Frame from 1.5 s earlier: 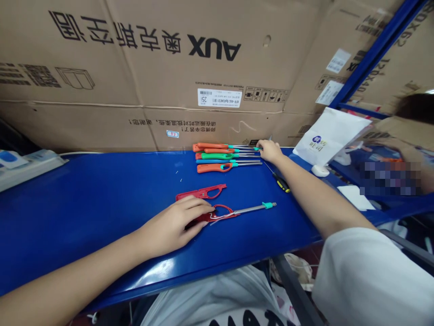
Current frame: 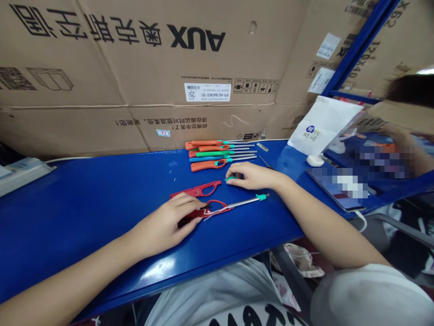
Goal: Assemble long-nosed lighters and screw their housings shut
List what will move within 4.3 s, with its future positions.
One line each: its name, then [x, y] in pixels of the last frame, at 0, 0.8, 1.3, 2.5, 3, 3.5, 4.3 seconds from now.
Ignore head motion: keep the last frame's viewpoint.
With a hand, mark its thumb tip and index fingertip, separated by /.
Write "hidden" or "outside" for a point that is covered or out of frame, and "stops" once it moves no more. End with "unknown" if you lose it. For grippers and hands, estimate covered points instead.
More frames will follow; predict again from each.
small green plastic trigger piece: [231, 178] [229, 182] [226, 181] [227, 178] [213, 202] [213, 206] [210, 207]
right hand: [228, 182]/[228, 183] [233, 185]/[233, 182] [224, 185]/[224, 183] [230, 183]/[233, 180] [223, 203]/[224, 204] [225, 205]/[224, 207] [220, 208]/[219, 212]

